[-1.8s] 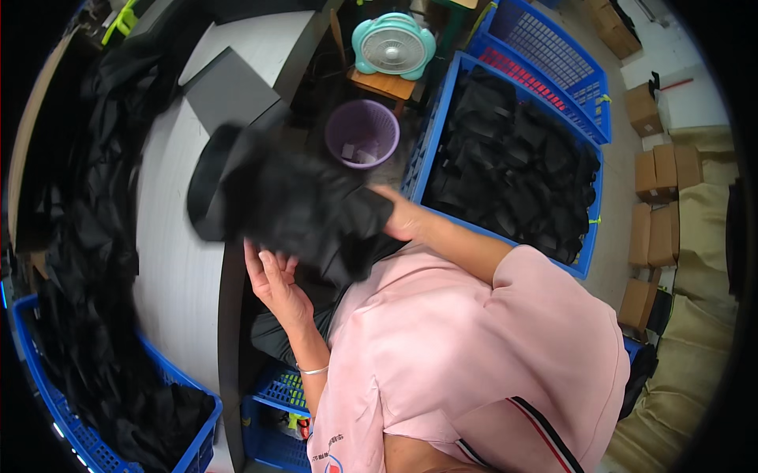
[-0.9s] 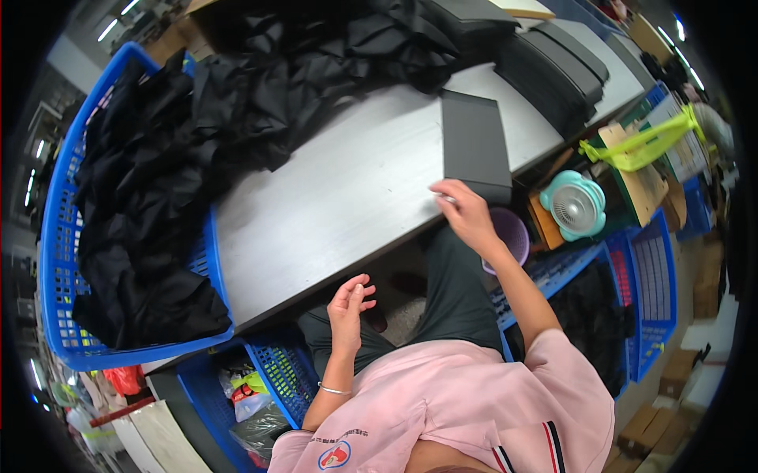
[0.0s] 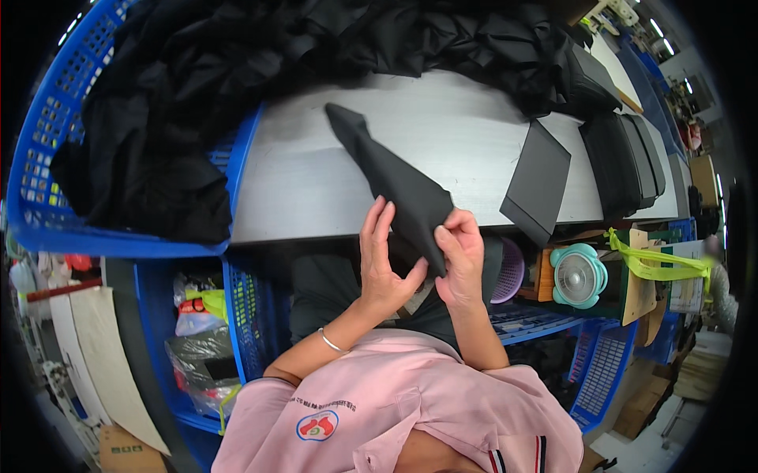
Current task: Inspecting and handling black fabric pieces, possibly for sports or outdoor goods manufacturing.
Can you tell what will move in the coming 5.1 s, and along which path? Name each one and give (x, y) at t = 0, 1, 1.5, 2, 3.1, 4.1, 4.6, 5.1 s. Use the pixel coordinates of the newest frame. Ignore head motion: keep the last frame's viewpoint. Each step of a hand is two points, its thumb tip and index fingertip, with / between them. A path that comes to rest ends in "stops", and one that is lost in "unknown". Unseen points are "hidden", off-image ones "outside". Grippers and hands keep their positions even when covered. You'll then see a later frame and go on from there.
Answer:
black fabric pouch: (403, 189) (459, 260) (413, 231) (435, 248) (425, 315) (386, 279) (374, 261) (380, 263)
left hand: (424, 257)/(388, 203) (446, 335)/(465, 330) (390, 167)/(388, 171) (430, 224)/(427, 221) (409, 305)/(428, 284) (391, 266)/(399, 234) (403, 261)/(406, 224) (374, 238)/(384, 216)
right hand: (441, 230)/(447, 222) (435, 198)/(428, 190) (382, 243)/(381, 221) (429, 250)/(472, 216) (363, 297)/(358, 289) (453, 217)/(443, 227) (422, 254)/(444, 221) (421, 278)/(424, 270)

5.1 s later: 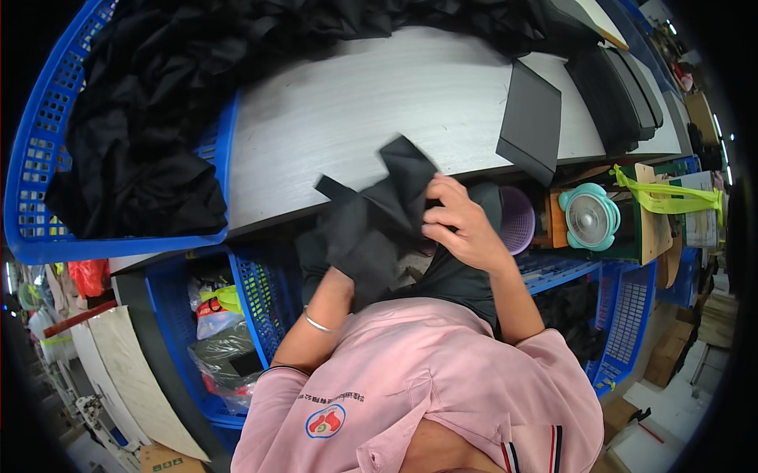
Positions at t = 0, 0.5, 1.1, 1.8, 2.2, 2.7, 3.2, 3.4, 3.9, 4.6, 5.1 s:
black fabric pouch: (377, 219) (373, 136) (404, 132) (395, 106) (399, 103) (397, 109) (403, 105) (400, 100) stops
dark grey stiff insert panel: (531, 121) (531, 121) (531, 121) (531, 121) (531, 121) (531, 121) (531, 116) (525, 116) (437, 181) (410, 216) (427, 215)
left hand: (370, 198)/(377, 175) (379, 203)/(389, 194) (357, 147)/(375, 137) (340, 146)/(311, 126) (377, 157)/(347, 134) (376, 149)/(373, 120) (387, 131)/(366, 108) (382, 138)/(346, 106) (433, 198)/(449, 193) (423, 224)/(438, 209) (363, 149)/(373, 127)
right hand: (425, 230)/(426, 222) (460, 93)/(465, 73) (453, 156)/(424, 143) (434, 146)/(445, 145) (423, 171)/(436, 145) (436, 149)/(453, 139) (504, 129)/(525, 130) (499, 137)/(509, 140) (460, 247)/(453, 240) (434, 257)/(435, 228) (446, 240)/(449, 207)

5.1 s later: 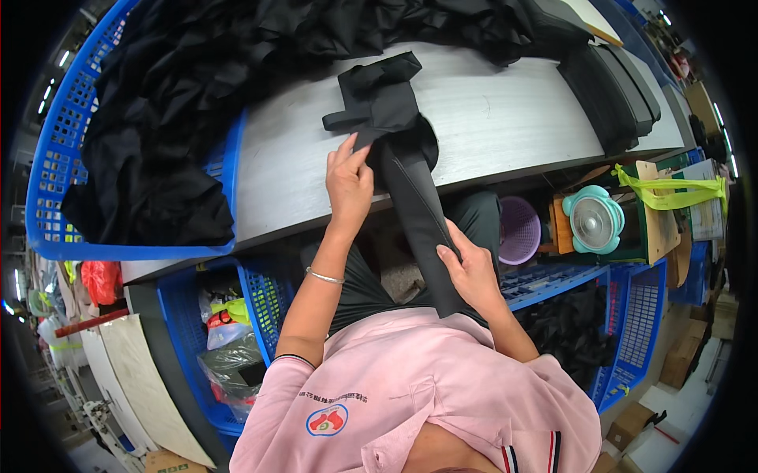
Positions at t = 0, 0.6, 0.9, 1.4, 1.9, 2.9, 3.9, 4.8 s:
black fabric pouch: (385, 112) (371, 128) (414, 166) (436, 160) (424, 161) (401, 155) (412, 165) (397, 211)
dark grey stiff insert panel: (423, 225) hidden hidden hidden hidden hidden hidden (427, 271)
left hand: (360, 164)/(369, 142) (386, 199)/(403, 189) (389, 232)/(388, 191) (405, 225)/(414, 190) (416, 236)/(420, 196) (355, 219)/(355, 194) (380, 237)/(385, 216) (372, 218)/(386, 221)
right hand: (442, 248)/(444, 216) (418, 227)/(408, 205) (420, 193)/(416, 179) (452, 183)/(444, 168) (452, 184)/(436, 174) (406, 203)/(399, 187) (395, 234)/(398, 220) (425, 204)/(428, 208)

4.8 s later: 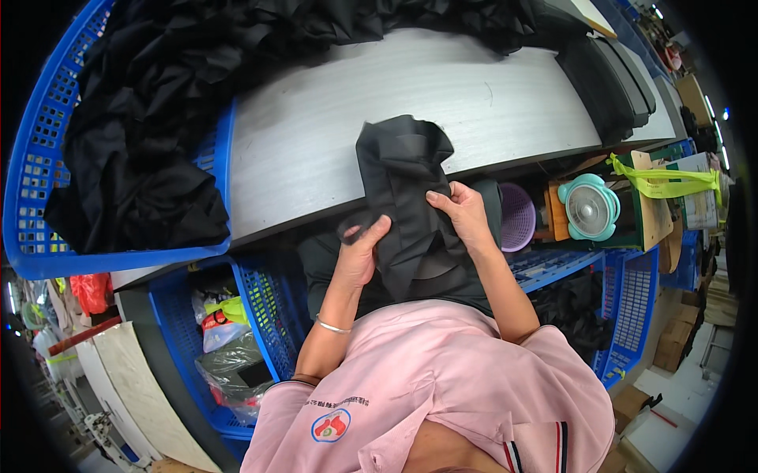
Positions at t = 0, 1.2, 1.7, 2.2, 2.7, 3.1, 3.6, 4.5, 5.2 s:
black fabric pouch: (406, 201) (413, 192) (426, 200) (561, 314) hidden hidden hidden hidden hidden
dark grey stiff insert panel: (436, 263) (430, 245) (427, 253) hidden hidden hidden hidden hidden hidden
bunch of black fabric pieces: (468, 18) (468, 18) (468, 18) (468, 18) (468, 18) (468, 18) (468, 18) (520, 81) (406, 44)
left hand: (376, 209)/(389, 211) (388, 212)/(391, 205) (409, 227)/(413, 218) (430, 248)/(421, 225) (417, 250)/(414, 240) (366, 219)/(366, 207) (377, 217)/(378, 203) (389, 125)/(394, 79) (353, 113)/(358, 81)
right hand: (429, 193)/(432, 197) (469, 224)/(474, 212) (449, 237)/(456, 220) (556, 337)/(556, 336) (556, 368)/(554, 367) (510, 174)/(510, 167) (448, 83)/(449, 62) (505, 119)/(542, 112) (506, 219)/(504, 221)

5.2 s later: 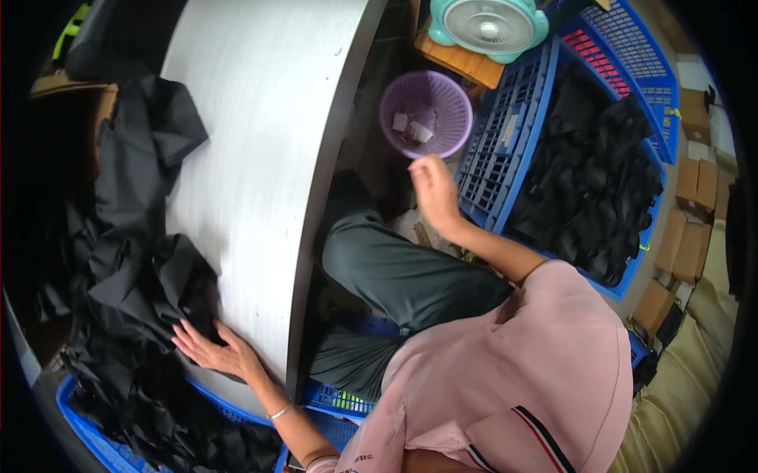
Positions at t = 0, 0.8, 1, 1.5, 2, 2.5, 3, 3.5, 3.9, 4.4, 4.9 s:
bunch of black fabric pieces: (144, 260) (138, 291) (156, 264) (150, 282) (168, 323) stops
black fabric pouch: hidden (418, 196) (416, 180) (416, 161) (227, 234) (240, 246) (227, 283) (250, 314) (330, 293) (284, 358) (345, 380)
left hand: (213, 324)/(182, 320) (222, 349)/(197, 347) (231, 331)/(198, 322) (215, 310)/(195, 306) (232, 372)/(213, 367) (267, 279)/(234, 265) (275, 308)/(263, 310) (338, 352)/(332, 355) (445, 383)/(445, 380) (222, 354)/(223, 343) (335, 410)/(329, 409)
right hand: (413, 172)/(413, 173) (416, 211)/(423, 210) (423, 192)/(426, 187) (452, 218)/(444, 198) (287, 235)/(278, 209) (305, 234)/(293, 209) (295, 261)/(292, 215) (313, 308)/(302, 297) (223, 197)/(209, 198) (345, 378)/(328, 370) (354, 349)/(317, 346)

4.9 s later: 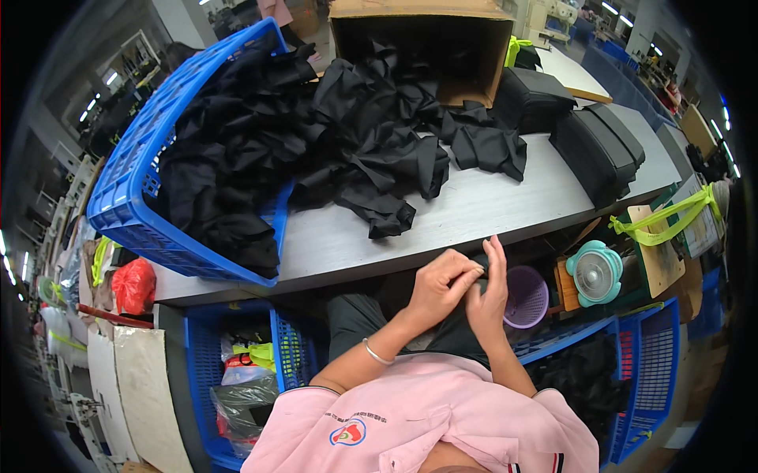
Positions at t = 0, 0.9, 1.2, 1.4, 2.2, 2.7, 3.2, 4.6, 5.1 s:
black fabric pouch: (478, 272) (464, 347) (452, 306) (409, 281) (348, 290) (351, 289) (373, 294) (393, 250) (512, 180)
left hand: (471, 269)/(472, 264) (452, 346)/(474, 329) (453, 309)/(468, 281) (422, 263)/(425, 227) (371, 288)/(366, 256) (361, 311)/(352, 282) (379, 327)/(380, 300) (356, 283)/(370, 271) (452, 261)/(460, 234)
right hand: (477, 278)/(489, 249) (432, 287)/(425, 285) (392, 316)/(388, 309) (403, 319)/(400, 309) (392, 264)/(388, 272) (393, 265)/(398, 264) (400, 226)/(399, 209) (454, 247)/(452, 235) (570, 146)/(558, 142)

